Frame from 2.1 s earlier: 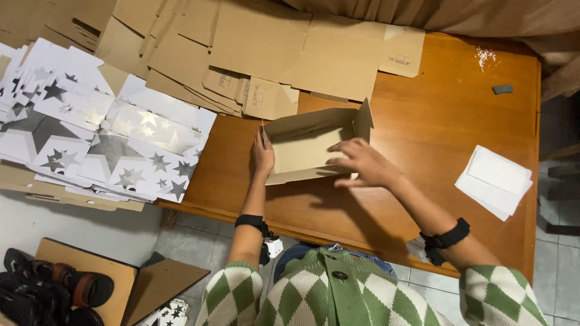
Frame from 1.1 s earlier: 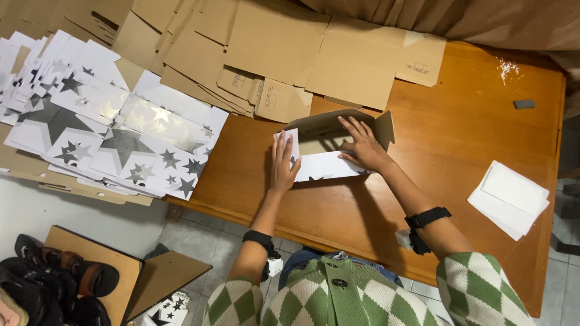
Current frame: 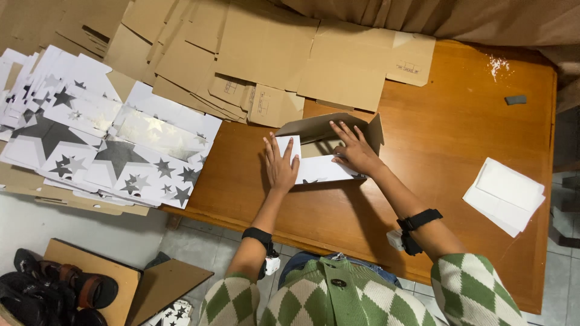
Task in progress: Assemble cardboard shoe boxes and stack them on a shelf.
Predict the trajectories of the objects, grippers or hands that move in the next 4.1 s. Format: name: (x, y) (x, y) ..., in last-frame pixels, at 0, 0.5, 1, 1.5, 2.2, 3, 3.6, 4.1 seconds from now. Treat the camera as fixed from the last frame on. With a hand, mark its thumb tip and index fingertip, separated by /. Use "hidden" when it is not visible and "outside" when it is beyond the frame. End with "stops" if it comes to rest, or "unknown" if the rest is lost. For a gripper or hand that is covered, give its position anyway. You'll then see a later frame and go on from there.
star-patterned cardboard shoe box: (326, 151) (329, 149) (327, 147) (328, 147) (330, 150) (331, 153) (320, 166) (331, 189)
left hand: (296, 156)/(291, 138) (313, 154)/(312, 149) (321, 155)/(312, 154) (314, 152)/(309, 139) (308, 149)/(298, 128) (270, 146)/(281, 150) (272, 169)/(269, 161) (304, 229)/(284, 195)
right hand: (332, 163)/(338, 157) (393, 122)/(392, 108) (352, 153)/(348, 137) (366, 143)/(365, 130) (350, 148)/(355, 134) (384, 130)/(370, 135) (362, 151)/(363, 134) (376, 211)/(381, 176)

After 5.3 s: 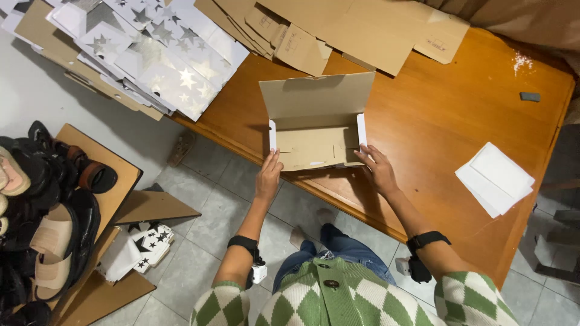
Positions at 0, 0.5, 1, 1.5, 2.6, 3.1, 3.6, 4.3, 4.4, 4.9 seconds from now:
star-patterned cardboard shoe box: (317, 136) (316, 132) (316, 131) (315, 131) (313, 133) (313, 130) (314, 128) (313, 128) (313, 127) (283, 125)
left hand: (277, 165)/(278, 168) (284, 161)/(284, 158) (285, 160)/(281, 154) (285, 159)/(276, 147) (299, 159)/(279, 134) (298, 161)/(283, 138) (299, 158)/(292, 137) (310, 157)/(308, 134) (310, 158)/(309, 135) (266, 150)/(273, 129)
right hand: (362, 167)/(354, 153) (358, 153)/(353, 139) (349, 150)/(343, 138) (366, 78)/(372, 57) (339, 149)/(345, 134) (341, 150)/(344, 137) (328, 155)/(324, 149) (320, 153)/(322, 143) (319, 153)/(321, 138) (334, 114)/(325, 97)

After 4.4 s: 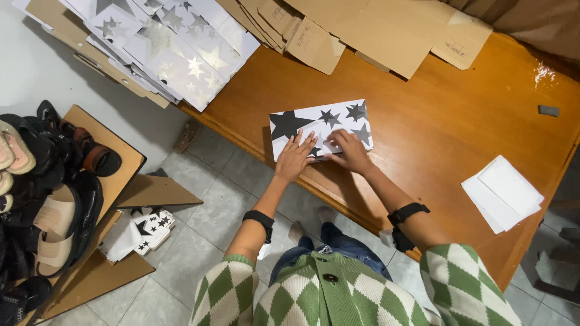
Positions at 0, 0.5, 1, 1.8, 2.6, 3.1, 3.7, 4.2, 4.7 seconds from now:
star-patterned cardboard shoe box: (321, 129) (291, 124) (263, 145) (71, 243) outside hidden hidden hidden hidden
left hand: (315, 160)/(316, 137) (271, 148)/(280, 128) (269, 193)/(246, 171) (153, 276)/(79, 282) outside unknown
right hand: (325, 156)/(329, 141) (343, 116)/(336, 99) (302, 174)/(285, 148) (158, 249)/(104, 227) outside unknown

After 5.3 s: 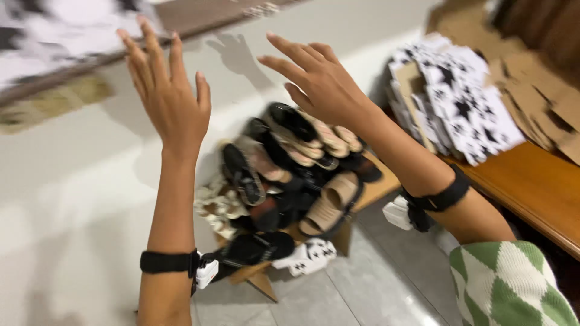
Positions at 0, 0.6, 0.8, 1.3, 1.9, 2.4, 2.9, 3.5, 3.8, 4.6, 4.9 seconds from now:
star-patterned cardboard shoe box: (450, 123) (450, 123) (450, 123) (450, 123) (429, 129) (436, 120) (502, 130) outside outside outside outside
left hand: (195, 77)/(175, 43) (379, 169)/(380, 165) (397, 197)/(399, 192) (405, 207)/(406, 202) (395, 178)/(397, 172) (402, 163)/(401, 153) (446, 147)/(429, 128) (505, 201)/(519, 187) (501, 199)/(504, 190) (510, 187)/(493, 190) (540, 173)/(527, 168)
right hand: (289, 82)/(263, 55) (506, 196)/(501, 192) (511, 215)/(507, 214) (426, 195)/(436, 178) (416, 182)/(421, 164) (448, 166)/(446, 156) (553, 183)/(549, 175) outside outside outside outside

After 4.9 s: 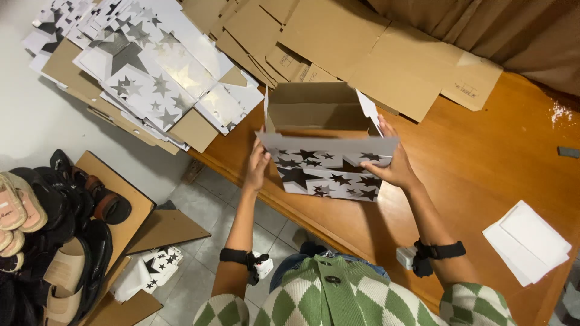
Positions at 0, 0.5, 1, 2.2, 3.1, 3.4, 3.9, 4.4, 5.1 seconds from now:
star-patterned cardboard shoe box: (324, 145) (333, 123) (326, 166) (315, 173) (335, 184) (335, 186) (336, 188) (338, 192) (347, 182)
left hand: (268, 156)/(271, 136) (287, 151)/(283, 150) (282, 191)/(285, 186) (254, 174)/(249, 170) (283, 141)/(300, 144) (283, 144)/(298, 144) (280, 153)/(284, 164) (284, 147)/(282, 143) (301, 172)/(304, 143)
right hand: (362, 165)/(380, 120) (364, 164)/(395, 129) (360, 208)/(380, 157) (378, 156)/(370, 158) (387, 158)/(380, 161) (386, 150)/(372, 158) (384, 156)/(377, 161) (406, 147)/(399, 143) (389, 166)/(379, 150)

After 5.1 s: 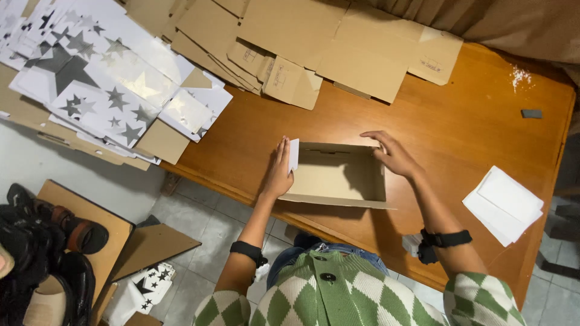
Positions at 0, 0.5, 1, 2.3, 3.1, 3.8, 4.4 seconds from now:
star-patterned cardboard shoe box: (335, 173) (341, 170) (332, 160) (336, 159) (330, 157) (330, 158) (335, 148)
left hand: (288, 168)/(286, 138) (285, 165)/(283, 135) (278, 157)/(285, 158) (307, 171)/(313, 154) (323, 169)/(314, 164) (321, 169)/(314, 164) (306, 139)/(290, 117)
right hand: (375, 151)/(363, 136) (358, 209)/(349, 174) (357, 177)/(364, 165) (357, 175)/(362, 165) (378, 167)/(377, 146) (361, 165)/(355, 155) (366, 118)/(358, 123)

